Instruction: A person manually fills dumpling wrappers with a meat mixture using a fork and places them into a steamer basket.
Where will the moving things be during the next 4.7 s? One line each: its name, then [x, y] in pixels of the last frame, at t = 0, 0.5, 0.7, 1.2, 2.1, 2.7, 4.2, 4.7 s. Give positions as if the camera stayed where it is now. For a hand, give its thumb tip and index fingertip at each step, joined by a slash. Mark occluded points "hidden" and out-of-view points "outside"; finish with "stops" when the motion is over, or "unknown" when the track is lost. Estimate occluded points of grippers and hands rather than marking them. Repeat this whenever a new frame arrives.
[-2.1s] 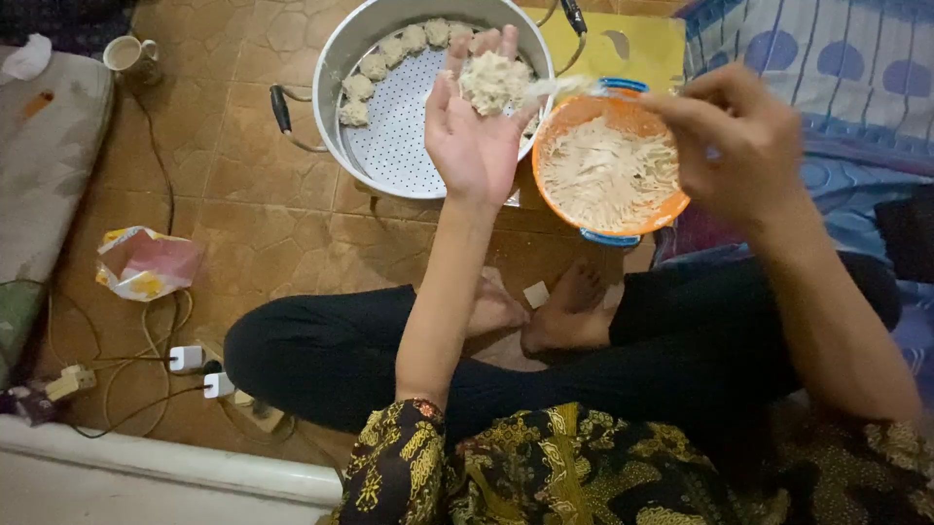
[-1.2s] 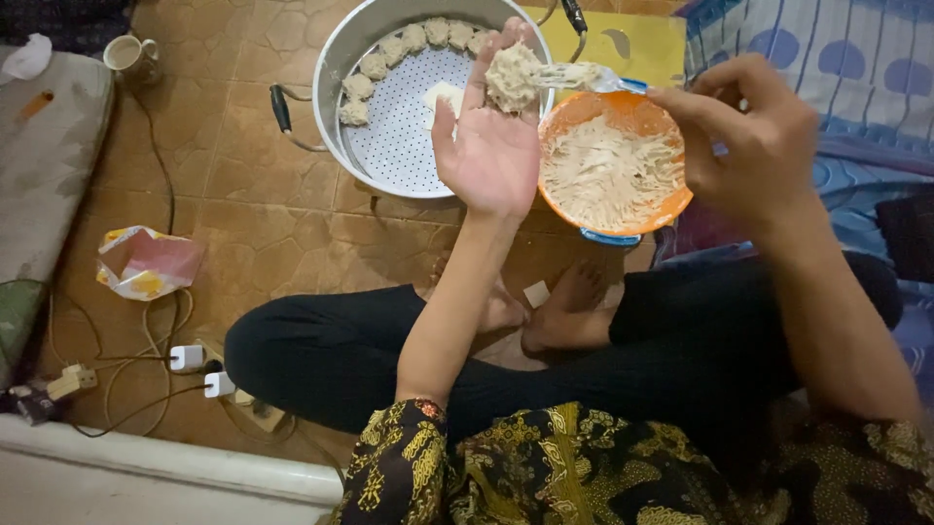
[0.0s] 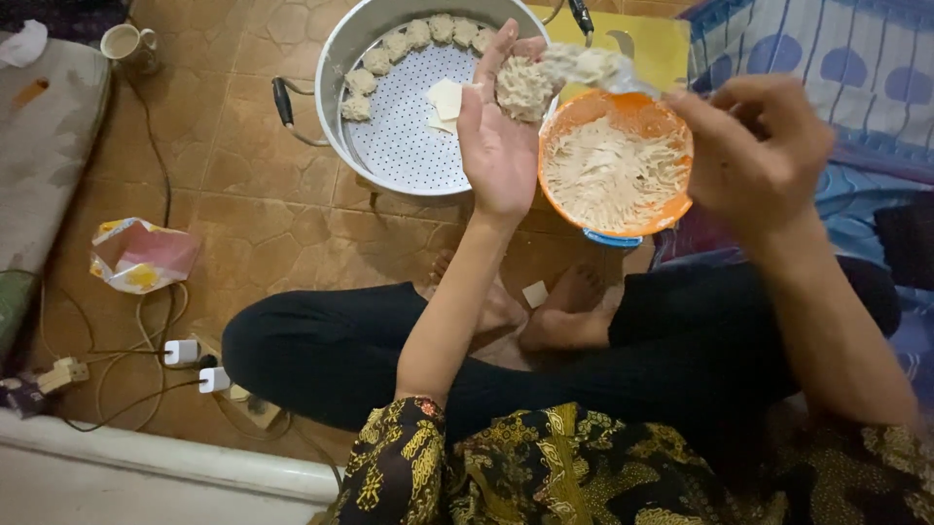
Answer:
metal fork: [630, 83] [625, 94] [626, 94] [620, 99] [613, 103] [609, 98] [602, 95] [617, 89]
dumpling with meat filling: [524, 88] [523, 90] [527, 89] [536, 94] [504, 80] [506, 65] [526, 97] [524, 95]
left hand: [475, 91]/[513, 28] [470, 88]/[512, 28] [476, 90]/[516, 28] [478, 92]/[527, 29] [448, 91]/[474, 26] [449, 103]/[451, 26] [478, 90]/[506, 36] [478, 88]/[507, 37]
right hand: [684, 99]/[676, 95] [679, 109]/[664, 100] [700, 96]/[666, 111] [669, 110]/[660, 101] [681, 111]/[654, 108] [685, 120]/[650, 103] [675, 119]/[643, 103] [681, 113]/[659, 97]

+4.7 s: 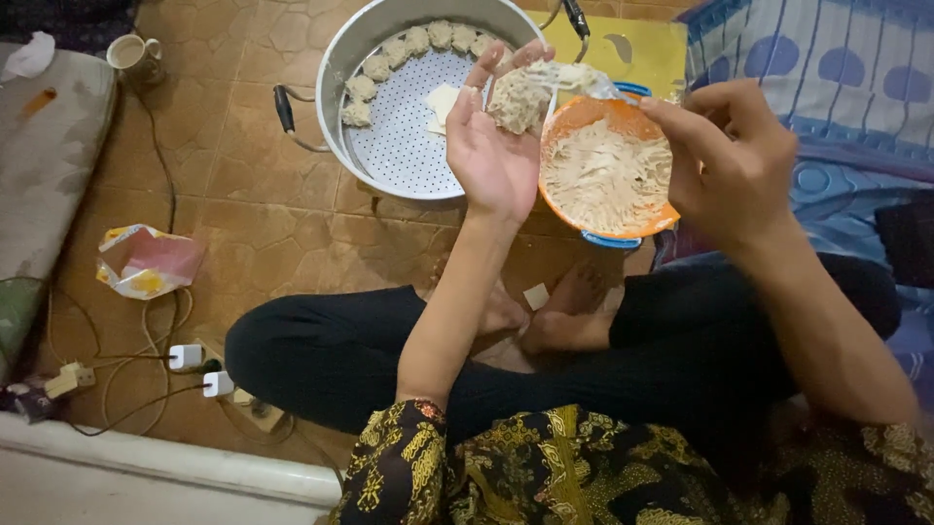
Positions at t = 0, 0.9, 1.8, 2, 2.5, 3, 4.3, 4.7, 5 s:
metal fork: [610, 92] [599, 101] [598, 111] [585, 123] [596, 106] [606, 106] [599, 154] [602, 147] [623, 135]
dumpling with meat filling: [518, 99] [509, 99] [503, 94] [505, 93] [513, 96] [511, 94] [493, 91] stops
left hand: [472, 93]/[500, 43] [461, 93]/[489, 46] [454, 101]/[468, 45] [452, 99]/[470, 44] [464, 97]/[485, 38] [466, 100]/[481, 38] [454, 77]/[482, 44] stops
right hand: [674, 114]/[651, 99] [670, 118]/[637, 107] [670, 124]/[637, 116] [662, 126]/[619, 125] [670, 121]/[636, 112] [677, 112]/[643, 110] [633, 161]/[629, 152] [627, 145]/[628, 140] [650, 138]/[649, 130]

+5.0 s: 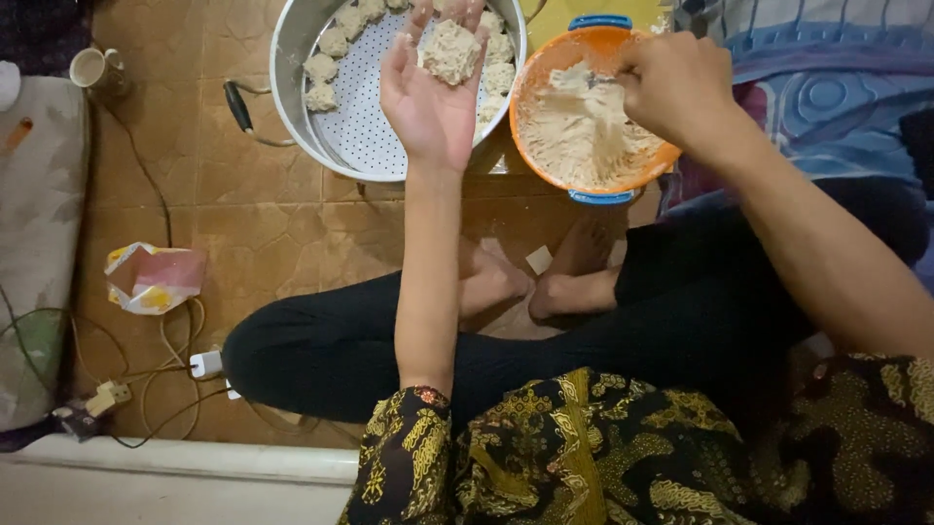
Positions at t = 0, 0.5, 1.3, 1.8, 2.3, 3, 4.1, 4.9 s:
metal fork: [604, 80] [577, 98] [544, 48] [550, 47] [580, 29] [566, 43] [553, 49] [557, 50]
dumpling with meat filling: [451, 52] [467, 54] [477, 48] [476, 47] [472, 48] [475, 47] [478, 48] [461, 48]
left hand: [405, 42]/[427, 2] [423, 40]/[444, 1] [453, 41]/outside [459, 41]/outside [458, 49]/outside [463, 53]/outside [461, 68]/outside [430, 55]/outside
right hand: [633, 78]/[632, 70] [615, 106]/[618, 116] [604, 58]/[579, 48] [613, 48]/[594, 43] [643, 27]/[621, 28] [637, 24]/[609, 42] [632, 35]/[593, 46] [629, 35]/[604, 46]

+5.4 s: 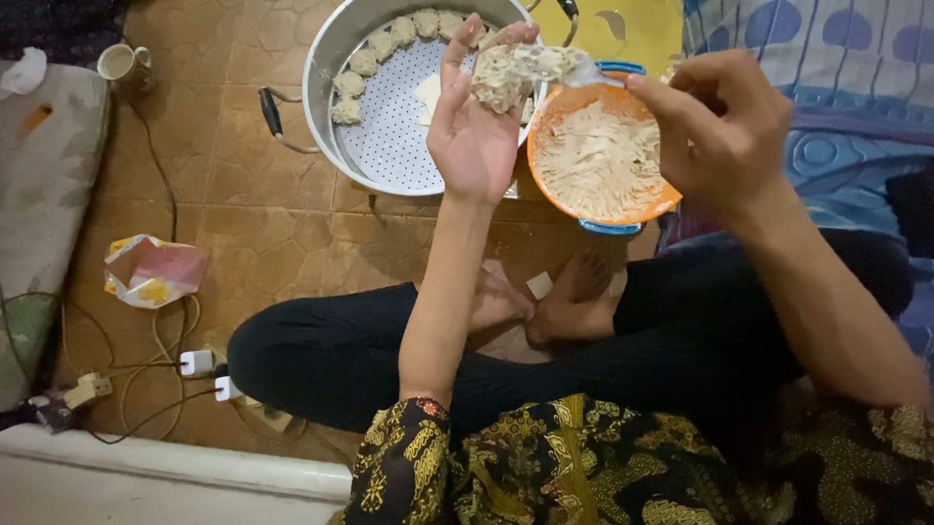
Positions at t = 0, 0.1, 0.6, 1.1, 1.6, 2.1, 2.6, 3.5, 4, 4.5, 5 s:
metal fork: [598, 77] [585, 85] [617, 63] [587, 87] [609, 68] [585, 87] [594, 95] [626, 76] [649, 51] [623, 132] [600, 135]
dumpling with meat filling: [499, 79] [498, 79] [499, 80] [507, 82] [510, 80] [536, 93] [538, 95] [533, 93] [504, 84] [471, 72] [475, 71]
left hand: [473, 83]/[471, 16] [470, 83]/[471, 16] [467, 85]/[467, 14] [483, 83]/[477, 16] [486, 75]/[483, 17] [482, 86]/[522, 23] [503, 92]/[524, 20] [492, 70]/[518, 21] [467, 68]/[483, 19] [436, 65]/[445, 24] [444, 66]/[450, 23]
right hand: [664, 80]/[635, 82] [653, 87]/[624, 86] [665, 74]/[659, 67] [659, 80]/[626, 86] [670, 72]/[649, 74] [638, 98]/[625, 89] [649, 110]/[634, 95] [673, 75]/[669, 70] [717, 53]/[699, 57] [651, 128]/[650, 119] [633, 134]/[634, 134]

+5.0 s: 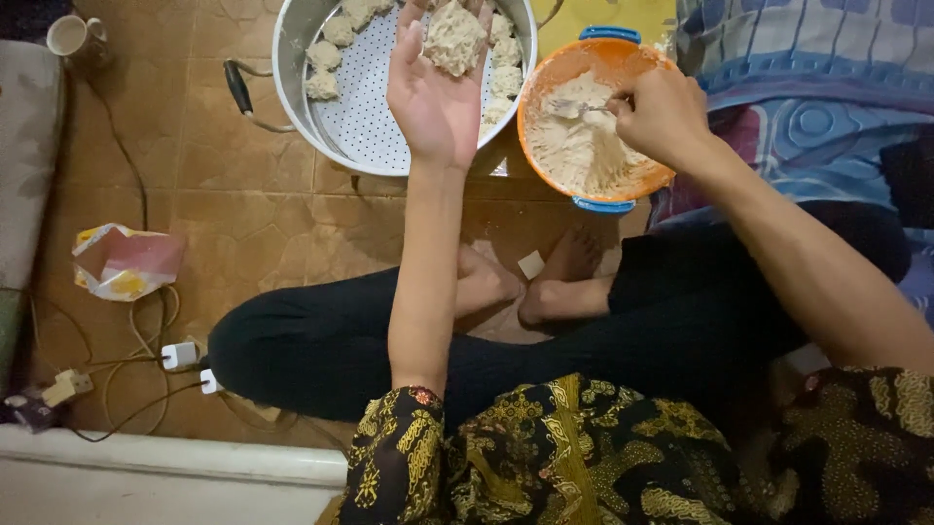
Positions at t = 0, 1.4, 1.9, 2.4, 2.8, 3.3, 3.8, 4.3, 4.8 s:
metal fork: [590, 108] [566, 55] [598, 43] [588, 42] [590, 57] [594, 51] [598, 49] [625, 32] [615, 36]
dumpling with meat filling: [454, 39] [482, 33] [481, 35] [499, 46] [497, 49] [492, 47] [500, 48] [506, 55] [493, 55]
left hand: [419, 35]/outside [493, 52]/outside [479, 55]/outside [477, 58]/outside [506, 51]/outside [483, 58]/outside [486, 72]/outside [485, 52]/outside [472, 48]/outside
right hand: [624, 106]/[624, 106] [623, 73]/[601, 61] [645, 54]/[641, 41] [641, 52]/[626, 42] [644, 61]/[631, 57] [648, 51]/[636, 51] [662, 41]/[646, 50] [697, 30]/[674, 33] [665, 45]/[661, 36]

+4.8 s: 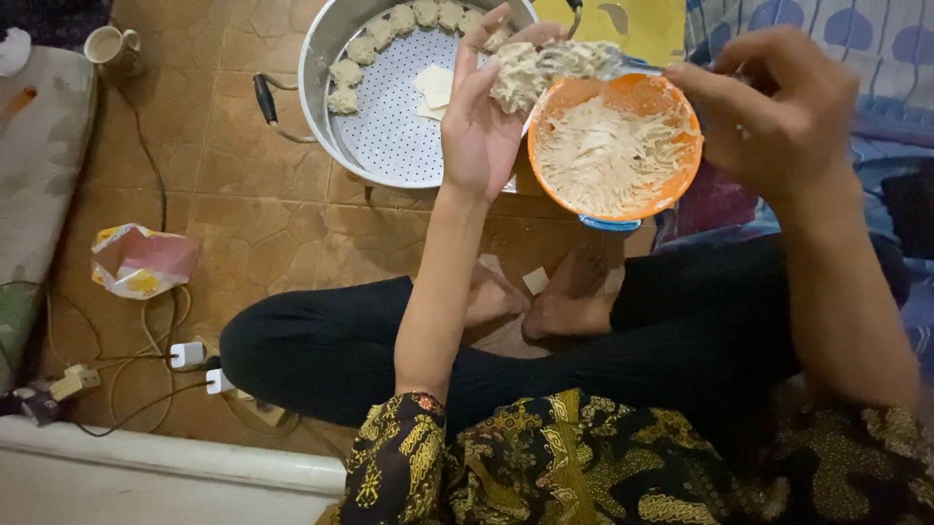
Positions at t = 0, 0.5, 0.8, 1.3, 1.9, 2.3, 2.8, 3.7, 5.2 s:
metal fork: [630, 66] [629, 59] [602, 78] [620, 64] [586, 98] [590, 102] [600, 81] [607, 76] [549, 142]
dumpling with meat filling: [517, 77] [526, 73] [552, 92] [515, 71] [487, 77] [484, 76] [486, 72] [497, 56] [455, 99]
left hand: [497, 70]/[500, 8] [499, 76]/[508, 4] [509, 92]/[547, 20] [469, 66]/[487, 6] [457, 100]/[448, 29] [442, 92]/[442, 30] [447, 107]/[439, 28] [430, 83]/[453, 5] [482, 188]/[423, 91]
right hand: [677, 76]/[674, 68] [669, 78]/[676, 65] [660, 86]/[641, 77] [672, 80]/[666, 67] [655, 104]/[629, 101] [662, 108]/[633, 106] [659, 88]/[642, 89] [679, 78]/[649, 83] [616, 162]/[580, 153]

